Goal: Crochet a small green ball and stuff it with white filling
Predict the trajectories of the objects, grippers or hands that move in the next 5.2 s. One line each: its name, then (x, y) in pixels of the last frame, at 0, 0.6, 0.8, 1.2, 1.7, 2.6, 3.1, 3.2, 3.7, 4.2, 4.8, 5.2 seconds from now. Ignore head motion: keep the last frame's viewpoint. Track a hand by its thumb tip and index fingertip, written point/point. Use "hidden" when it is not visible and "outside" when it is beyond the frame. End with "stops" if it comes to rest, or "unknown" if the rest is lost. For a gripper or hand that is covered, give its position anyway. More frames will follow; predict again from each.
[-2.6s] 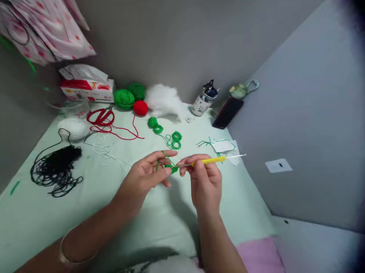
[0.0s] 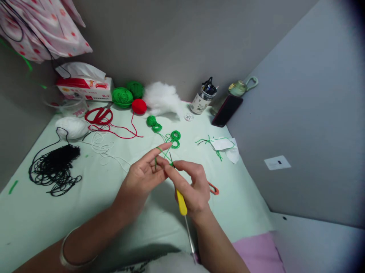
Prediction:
yellow-handled crochet hook: (182, 205) (195, 189) (208, 178) (206, 159) (211, 173) (209, 174) (206, 158) (207, 156) (202, 187) (192, 188) (205, 158) (213, 163)
left hand: (173, 166)/(171, 145) (172, 162)/(173, 146) (170, 161)/(176, 152) (175, 165)/(177, 151) (171, 164)/(172, 148) (170, 160)/(175, 152) (173, 164)/(176, 152) (171, 164)/(175, 153) (172, 162)/(176, 150) (173, 161)/(173, 146) (172, 164)/(177, 151) (171, 164)/(172, 150)
right hand: (174, 175)/(164, 168) (176, 172)/(167, 166) (186, 166)/(178, 162) (190, 158)/(182, 159) (187, 168)/(178, 166) (186, 165)/(180, 160) (193, 157)/(184, 158) (195, 156)/(185, 159) (182, 171)/(173, 165) (175, 170)/(166, 165) (192, 156)/(182, 158) (192, 162)/(183, 163)

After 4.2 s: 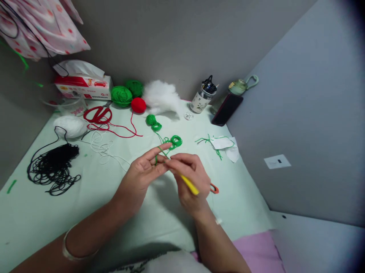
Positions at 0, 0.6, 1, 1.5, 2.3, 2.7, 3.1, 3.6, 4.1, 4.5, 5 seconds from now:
yellow-handled crochet hook: (191, 187) (205, 156) (213, 161) (219, 171) (204, 166) (211, 159) (200, 192) (193, 186) (203, 164) (209, 159) (217, 171)
right hand: (175, 169)/(165, 164) (191, 155)/(182, 156) (192, 161)/(183, 161) (194, 165)/(184, 162) (184, 160)/(178, 159) (193, 159)/(183, 160) (180, 170)/(171, 164) (175, 170)/(166, 164) (182, 160)/(175, 160) (191, 159)/(181, 160) (191, 163)/(182, 161)

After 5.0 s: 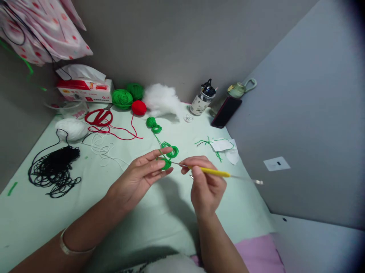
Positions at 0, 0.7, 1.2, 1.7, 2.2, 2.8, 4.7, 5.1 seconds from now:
yellow-handled crochet hook: (217, 173) (213, 167) (201, 164) (205, 156) (204, 159) (206, 165) hidden outside
small green crochet piece: (166, 164) (164, 165) (168, 167) (167, 170) (168, 172) (170, 170) outside outside
loose coiled green yarn: (169, 150) (169, 152) (168, 151) (168, 153) (168, 155) (167, 157) (95, 165) (113, 168)
left hand: (169, 161)/(173, 149) (168, 162)/(173, 150) (173, 164)/(173, 148) (171, 166)/(177, 152) (172, 167)/(178, 151) (177, 170)/(177, 152) outside outside
right hand: (191, 165)/(182, 163) (191, 163)/(185, 161) (181, 161)/(175, 161) (194, 155)/(185, 159) (193, 158)/(185, 161) (187, 163)/(178, 163) (146, 145)/(141, 137) (118, 161)/(121, 163)

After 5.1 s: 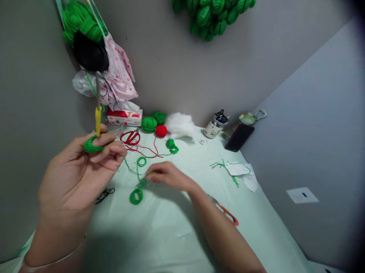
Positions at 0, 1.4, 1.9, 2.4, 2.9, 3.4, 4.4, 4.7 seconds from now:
yellow-handled crochet hook: (98, 118) (204, 173) (215, 178) (219, 176) (227, 192) (224, 185) (219, 175) (225, 181)
small green crochet piece: (92, 145) (173, 175) (189, 179) (190, 180) (185, 179) (188, 180) (190, 182) (186, 181)
loose coiled green yarn: (139, 182) (158, 160) stops
left hand: (103, 141)/(95, 129) (175, 164)/(178, 165) (190, 177)/(191, 169) (192, 180)/(190, 166) (188, 181)/(188, 167) (190, 177)/(192, 166) (190, 178)/(190, 167) (189, 179)/(189, 167)
right hand: (149, 176)/(150, 178) (220, 176)/(219, 168) (202, 174)/(197, 172) (206, 174)/(200, 175) (202, 186)/(194, 181) (204, 179)/(199, 178) (211, 173)/(203, 176) (207, 179)/(200, 178)

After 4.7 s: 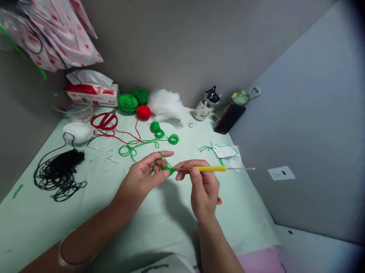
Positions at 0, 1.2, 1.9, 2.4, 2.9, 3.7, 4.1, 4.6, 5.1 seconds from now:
yellow-handled crochet hook: (212, 169) (207, 172) (213, 194) (183, 212) (207, 178) (208, 164) (189, 204) (207, 181) (209, 171)
left hand: (171, 168)/(171, 154) (171, 167)/(174, 154) (171, 169)/(170, 153) (174, 170)/(169, 150) (176, 171)/(177, 156) (172, 168)/(174, 158) (172, 171)/(171, 154) (177, 172)/(179, 158) (172, 168)/(174, 155)
right hand: (192, 167)/(183, 167) (188, 169)/(179, 168) (188, 181)/(178, 176) (175, 182)/(165, 175) (183, 172)/(176, 169) (196, 163)/(187, 166) (176, 183)/(166, 175) (184, 172)/(178, 169) (191, 168)/(182, 169)

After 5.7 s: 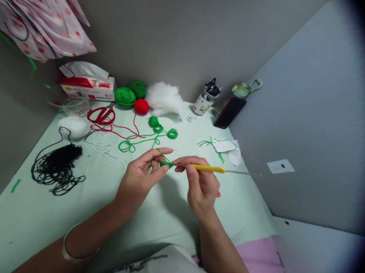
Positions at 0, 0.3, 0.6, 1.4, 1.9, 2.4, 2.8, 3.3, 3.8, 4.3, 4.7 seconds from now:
yellow-handled crochet hook: (212, 169) (184, 200) (208, 169) (207, 158) (213, 184) (210, 191) (214, 168) (215, 181) (209, 163) (206, 160) (213, 161)
small green crochet piece: (165, 165) (171, 164) (172, 167) (172, 166) (165, 164) (166, 165) (170, 166) (166, 163) (166, 167) (173, 166) (168, 166)
right hand: (189, 166)/(179, 162) (177, 174)/(167, 166) (187, 163)/(179, 163) (191, 157)/(183, 159) (185, 173)/(178, 169) (180, 175)/(171, 167) (193, 164)/(184, 164) (187, 168)/(181, 162) (194, 160)/(186, 159) (193, 158)/(184, 159) (195, 160)/(185, 162)

